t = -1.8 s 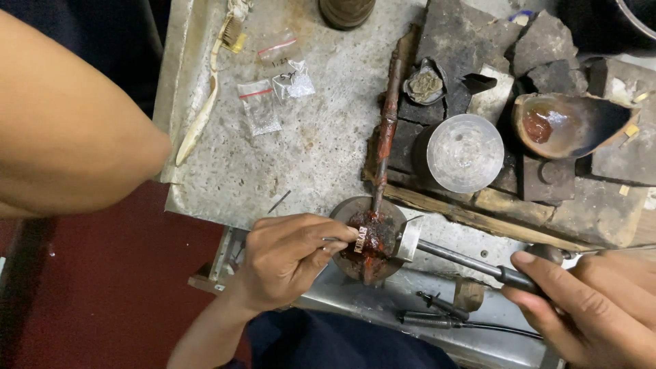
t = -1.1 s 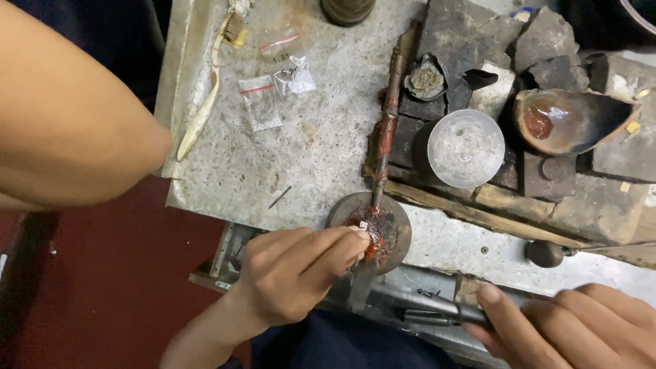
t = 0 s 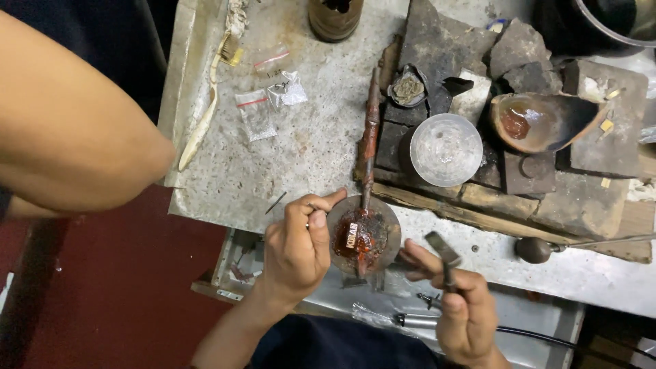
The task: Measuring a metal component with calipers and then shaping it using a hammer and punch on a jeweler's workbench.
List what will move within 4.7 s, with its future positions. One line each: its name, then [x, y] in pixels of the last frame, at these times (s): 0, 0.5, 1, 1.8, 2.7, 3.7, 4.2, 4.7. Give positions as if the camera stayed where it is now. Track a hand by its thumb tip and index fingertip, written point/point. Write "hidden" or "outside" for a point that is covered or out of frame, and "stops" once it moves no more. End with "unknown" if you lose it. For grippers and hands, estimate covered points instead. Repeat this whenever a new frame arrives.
small steel hammer with black handle: [449, 275] [449, 260] [511, 228] [492, 229] [504, 231] [499, 235] [494, 236] [493, 241]
thin steel punch: [311, 217] [318, 244] [327, 276] [240, 243] hidden [385, 78] [404, 121] [413, 147]
left hand: [320, 216]/[324, 208] [319, 242]/[323, 230] [321, 275]/[334, 260] [242, 245]/[237, 238] [265, 241]/[278, 233] [410, 79]/[410, 63] [433, 124]/[442, 107] [442, 151]/[453, 136]
right hand: [454, 295]/[442, 284] [454, 280]/[445, 271] [507, 262]/[497, 251] [499, 259]/[492, 246] [510, 263]/[497, 246] [505, 264]/[501, 245] [501, 262]/[493, 246] [500, 264]/[489, 247]

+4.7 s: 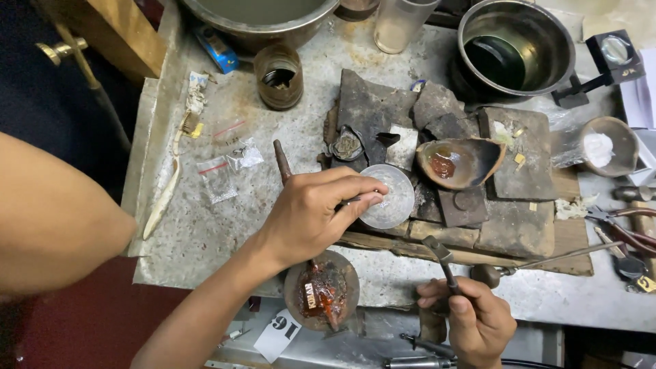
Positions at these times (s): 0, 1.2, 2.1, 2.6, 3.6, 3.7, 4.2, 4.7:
small steel hammer with black handle: [448, 274] [450, 275] [452, 266] [454, 267] [455, 268] [455, 268] [438, 275] [392, 314]
thin steel punch: [351, 200] [349, 197] [269, 332] [278, 328] [279, 329] stops
left hand: [375, 201]/[383, 187] [375, 199]/[383, 187] [303, 307]/[303, 295] [303, 300]/[305, 292] [304, 297]/[307, 293] [304, 298]/[307, 292] stops
right hand: [456, 296]/[447, 279] [456, 297]/[449, 280] [458, 294]/[456, 277] [459, 294]/[456, 279] [459, 294]/[453, 279] [458, 294]/[452, 280] [445, 298]/[442, 285] [416, 328]/[422, 301]

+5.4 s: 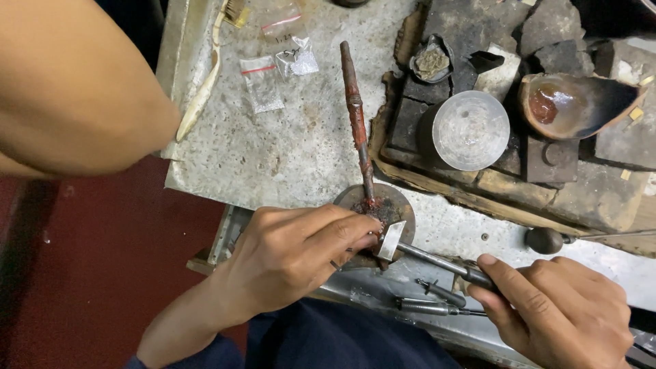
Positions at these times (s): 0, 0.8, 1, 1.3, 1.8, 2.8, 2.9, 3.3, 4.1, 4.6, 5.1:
small steel hammer with black handle: [445, 265] [439, 264] [440, 264] [462, 261] [448, 269] [460, 267] [491, 259] [535, 234] [531, 244] [527, 247] [524, 247]
thin steel punch: [339, 262] [340, 267] [339, 267] [338, 259] [338, 263] [334, 261] [336, 241] [329, 203] [417, 60] [454, 129] [461, 130]
left hand: [369, 235]/[374, 225] [364, 232]/[370, 227] [363, 234]/[371, 229] [371, 239]/[374, 225] [371, 238]/[375, 227] [367, 240]/[372, 224] [360, 239]/[362, 219] [363, 194]/[369, 178] [453, 60]/[454, 42] [488, 136]/[498, 118] [490, 137]/[499, 118]
right hand: [475, 282]/[487, 255] [468, 281]/[483, 258] [471, 280]/[483, 257] [492, 282]/[503, 257] [476, 287]/[491, 257] [488, 286]/[497, 256] [509, 276]/[519, 250] [542, 253]/[541, 243] [538, 260]/[539, 245] stops

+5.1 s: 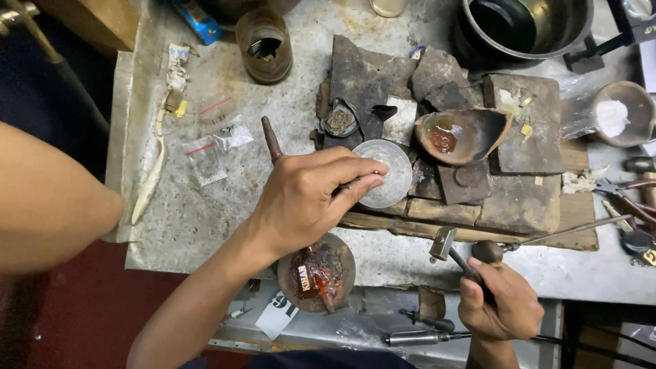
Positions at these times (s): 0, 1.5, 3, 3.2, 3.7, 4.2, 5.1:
thin steel punch: [354, 181] [345, 182] hidden hidden [328, 188] [332, 198] [334, 197]
left hand: [377, 183]/[382, 166] [369, 184]/[370, 168] [370, 186]/[365, 195] [362, 182]/[366, 196] [356, 182]/[362, 168] stops

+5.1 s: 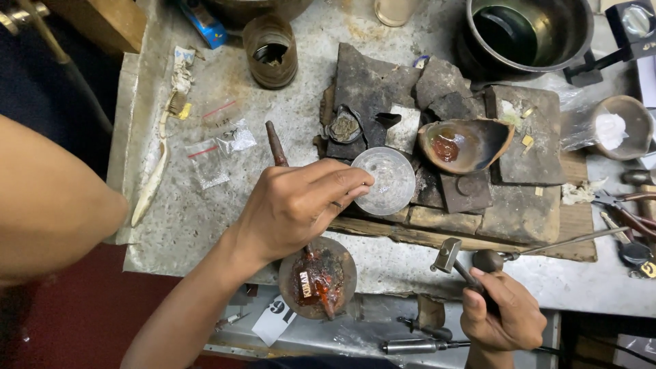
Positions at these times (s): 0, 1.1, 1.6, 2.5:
small steel hammer with black handle: [467, 277] [480, 278] [483, 295] [487, 300]
thin steel punch: [337, 203] [258, 318] [267, 316] [269, 317]
left hand: [362, 188]/[367, 179] [290, 293]/[292, 284] [294, 295]/[296, 287] [294, 292]/[297, 288]
right hand: [474, 289]/[478, 271] [483, 291]/[487, 273] [483, 301]/[482, 298] [486, 300]/[488, 292]

